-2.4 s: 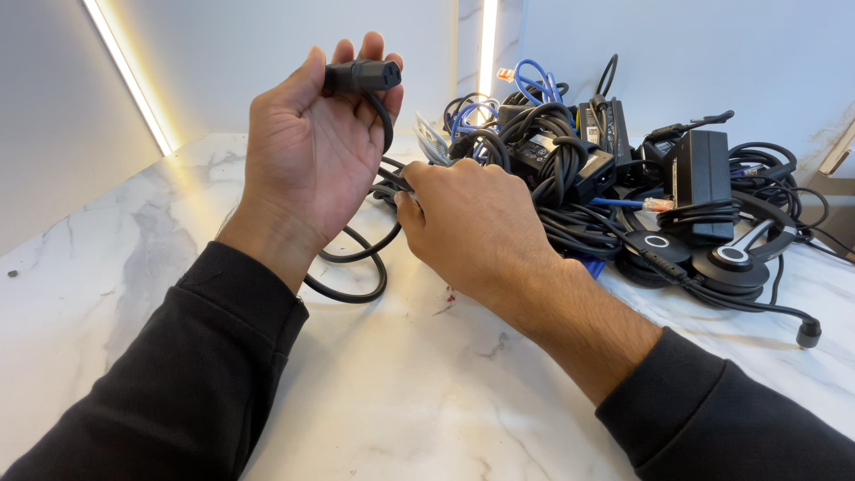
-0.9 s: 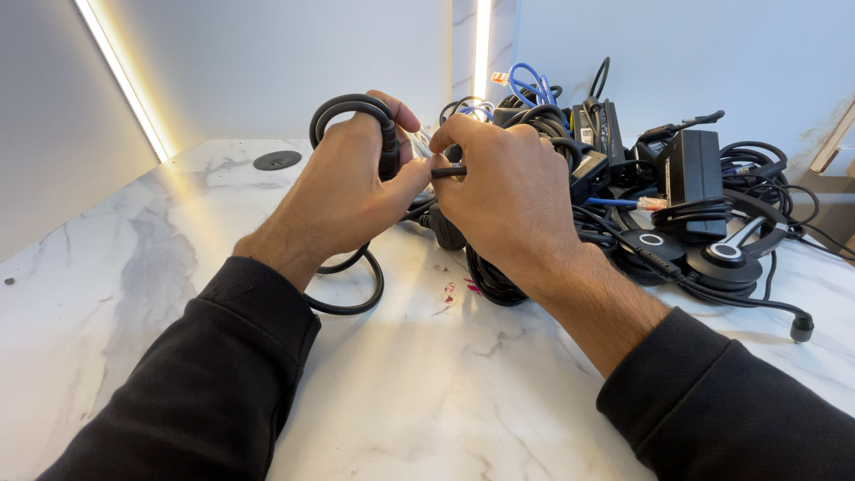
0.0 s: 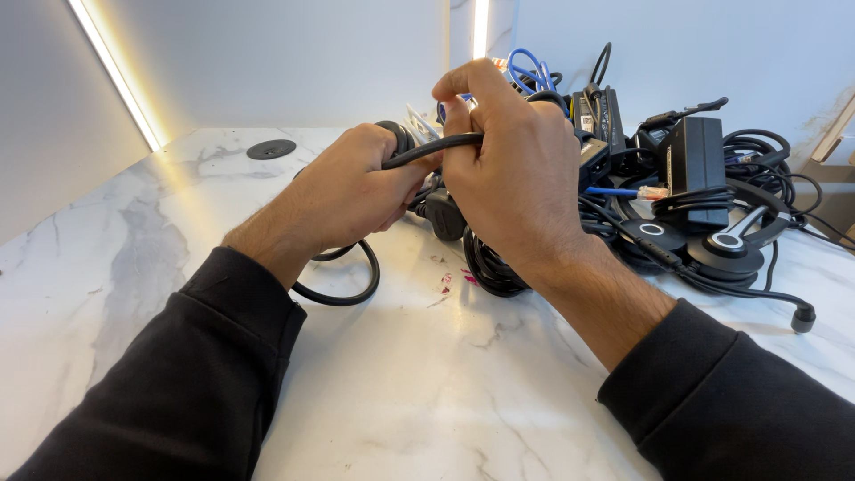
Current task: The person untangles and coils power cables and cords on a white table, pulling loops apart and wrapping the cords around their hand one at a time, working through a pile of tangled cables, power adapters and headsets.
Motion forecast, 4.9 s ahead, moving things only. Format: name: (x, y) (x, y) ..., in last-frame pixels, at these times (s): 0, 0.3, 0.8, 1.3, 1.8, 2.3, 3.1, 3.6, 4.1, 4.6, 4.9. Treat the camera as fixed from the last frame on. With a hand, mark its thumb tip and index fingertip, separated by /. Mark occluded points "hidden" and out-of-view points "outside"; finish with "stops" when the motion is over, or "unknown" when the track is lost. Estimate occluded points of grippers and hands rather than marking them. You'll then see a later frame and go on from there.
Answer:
black power cord: (407, 155) (417, 155) (405, 197) (413, 143) (402, 128) (366, 139) (350, 126) (359, 139) (358, 136) (337, 126) (313, 130)
left hand: (438, 151)/(405, 201) (448, 174)/(408, 225) (446, 169)/(381, 222) (399, 103)/(325, 179) (330, 39)/(275, 142) (237, 4)/(249, 80) outside/(326, 32) (347, 41)/(363, 54) (351, 47)/(357, 44) (293, 42)/(296, 30) (236, 33)/(262, 27)
right hand: (451, 103)/(447, 101) (454, 87)/(456, 72) (448, 110)/(455, 93) (433, 119)/(435, 83) (401, 164)/(407, 105) (376, 167)/(399, 110) (382, 183)/(400, 149) (386, 181)/(407, 152) (396, 164)/(405, 153) (387, 173)/(382, 150) (368, 184)/(366, 159)

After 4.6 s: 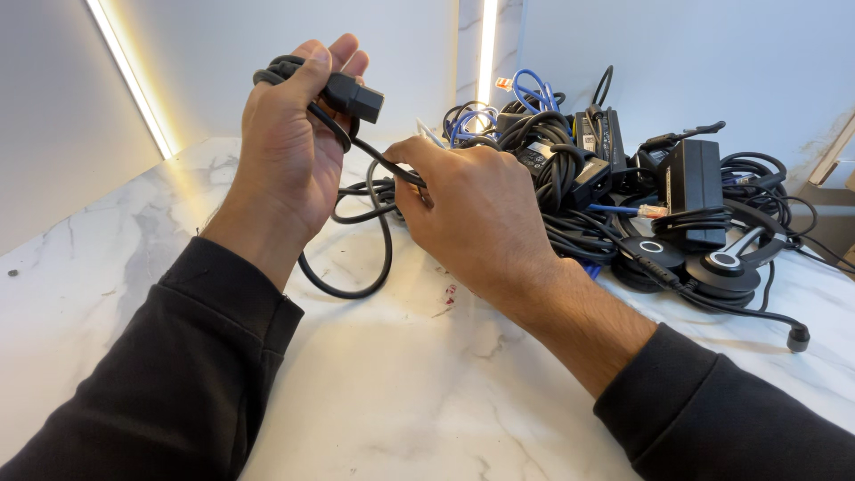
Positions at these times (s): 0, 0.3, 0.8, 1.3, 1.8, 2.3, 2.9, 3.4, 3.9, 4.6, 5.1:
black power cord: (353, 138) (329, 141) (350, 97) (373, 117) (383, 133) (381, 138) (381, 124) (352, 138) (360, 141) (378, 187) (352, 170)
left hand: (314, 57)/(315, 44) (260, 48)/(283, 42) (386, 92)/(383, 78) (401, 119)/(394, 119) (411, 158)/(407, 141) (401, 163)/(385, 133) (377, 151)/(393, 140) (396, 114)/(356, 157) (405, 139)/(373, 177) (424, 137)/(393, 222) (391, 93)/(358, 198)
right hand: (400, 185)/(395, 162) (381, 195)/(380, 171) (386, 203)/(375, 200) (409, 168)/(417, 111) (422, 159)/(430, 96) (406, 176)/(399, 120) (400, 171)/(398, 129) (401, 160)/(409, 150) (405, 139)/(413, 138) (411, 104)/(431, 109) (436, 63)/(441, 119)

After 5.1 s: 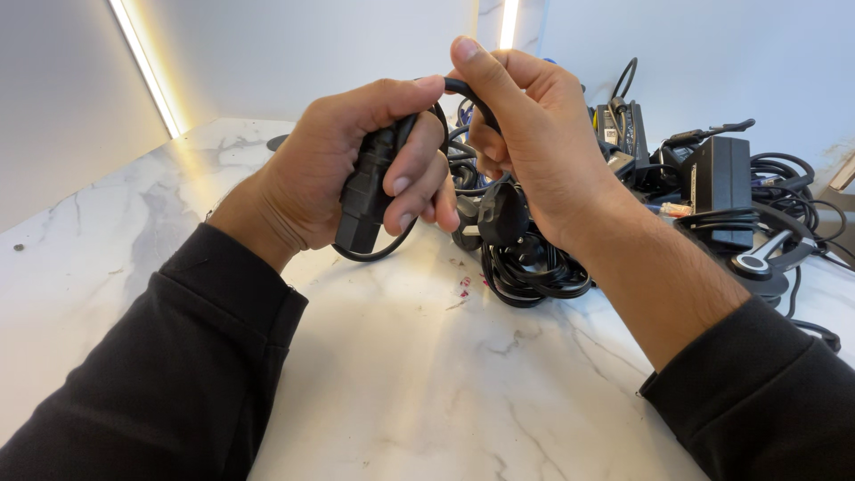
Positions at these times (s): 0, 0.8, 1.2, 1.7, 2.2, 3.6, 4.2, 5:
black power cord: (377, 154) (414, 103) (423, 110) (363, 112) (349, 90) (369, 62) (378, 74) (393, 82)
left hand: (423, 74)/(384, 183) outside/(274, 122) outside/(288, 127) outside (184, 4)/(331, 8) (402, 47)/outside (406, 79)/outside (424, 87)/(415, 98)
right hand: (469, 46)/(468, 106) (442, 59)/(453, 138) (453, 57)/(454, 125) (410, 128)/(413, 103) (391, 197)/(386, 140) (403, 179)/(413, 154) (421, 158)/(426, 153) (435, 139)/(440, 142)

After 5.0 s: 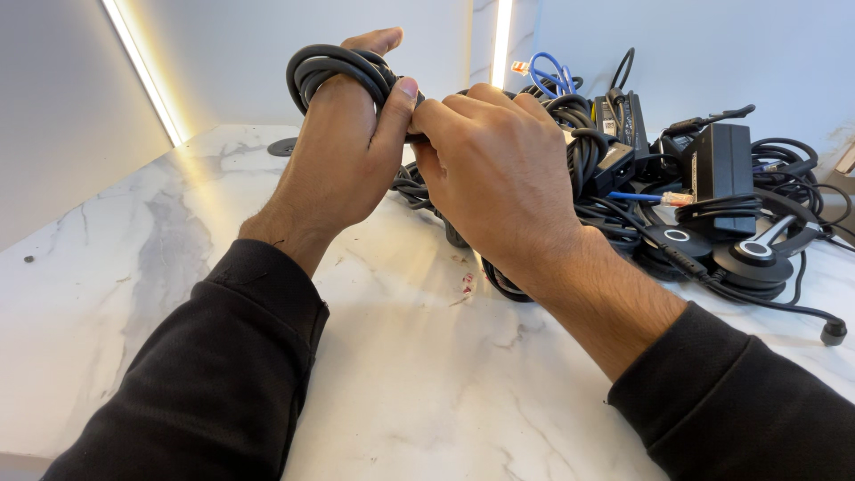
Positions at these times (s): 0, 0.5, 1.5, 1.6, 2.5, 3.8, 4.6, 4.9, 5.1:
black power cord: (377, 80) (395, 102) (389, 109) (389, 108) (360, 117) (374, 126) (353, 122) (369, 124) (370, 123)
left hand: (408, 83)/(401, 95) (424, 164)/(417, 62) (436, 156)/(412, 101) (440, 148)/(409, 118) (402, 95)/(372, 120) (432, 140)/(387, 150) (388, 130)/(350, 148) (422, 115)/(390, 147) (423, 112)/(390, 142)
right hand: (421, 136)/(427, 139) (462, 118)/(426, 79) (442, 112)/(447, 55) (433, 121)/(447, 58) (407, 94)/(407, 78) (438, 86)/(435, 107) (386, 148)/(366, 97) (409, 167)/(406, 85) (409, 164)/(406, 86)

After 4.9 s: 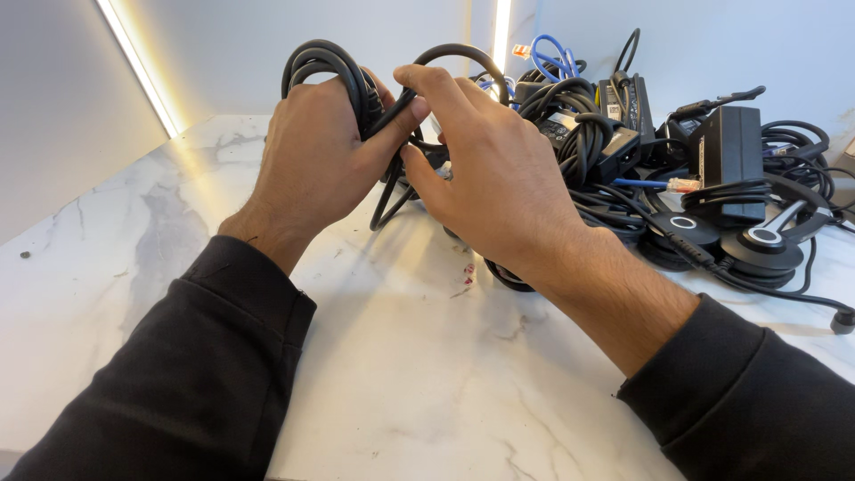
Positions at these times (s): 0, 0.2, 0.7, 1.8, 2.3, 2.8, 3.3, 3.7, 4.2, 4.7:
black power cord: (369, 114) (370, 113) (371, 114) (372, 113) (371, 113) (371, 113) (374, 111) (375, 110) (386, 108) (390, 112)
left hand: (423, 104)/(391, 138) (424, 101)/(391, 132) (425, 105)/(392, 138) (424, 107)/(393, 137) (424, 105)/(395, 139) (416, 104)/(392, 138) (431, 108)/(387, 133) (408, 116)/(386, 111) (408, 123)/(389, 110) (416, 124)/(399, 113)
right hand: (410, 158)/(406, 73) (410, 155)/(406, 73) (413, 155)/(401, 67) (412, 157)/(396, 63) (409, 158)/(396, 64) (405, 163)/(393, 80) (424, 152)/(435, 28) (401, 190)/(421, 30) (417, 185)/(441, 92) (441, 174)/(438, 75)

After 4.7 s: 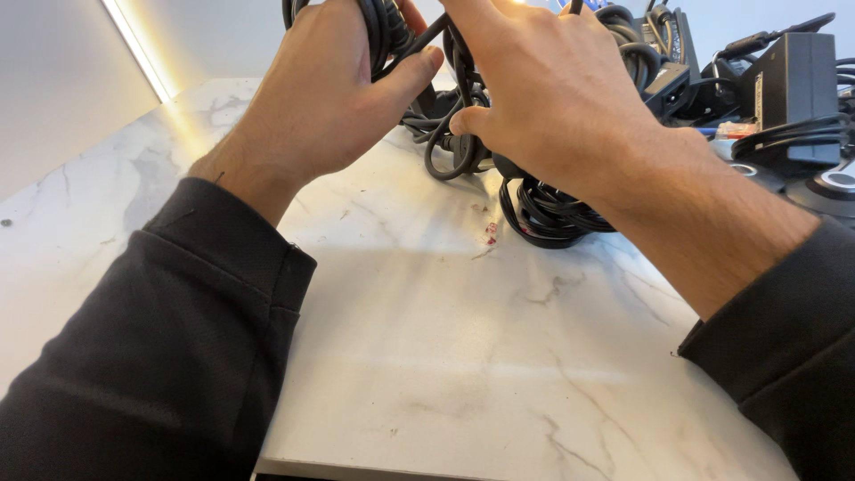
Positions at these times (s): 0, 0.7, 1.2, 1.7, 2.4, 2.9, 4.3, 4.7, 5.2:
black power cord: (395, 45) (384, 42) (395, 47) (394, 40) (373, 12) (382, 20) (390, 25) (376, 22) (385, 26)
left hand: (427, 57)/(406, 46) (434, 37)/(404, 43) (440, 48)/(416, 93) (446, 47)/(422, 92) (406, 20)/(419, 24) (427, 56)/(422, 20) (446, 51)/(443, 60) (431, 37)/(430, 54) (405, 62)/(412, 27)
right hand: (456, 122)/outside (512, 58)/outside (498, 76)/outside (492, 86)/outside (435, 141)/outside (443, 134)/outside (420, 96)/outside (409, 90)/outside (423, 75)/(426, 9)

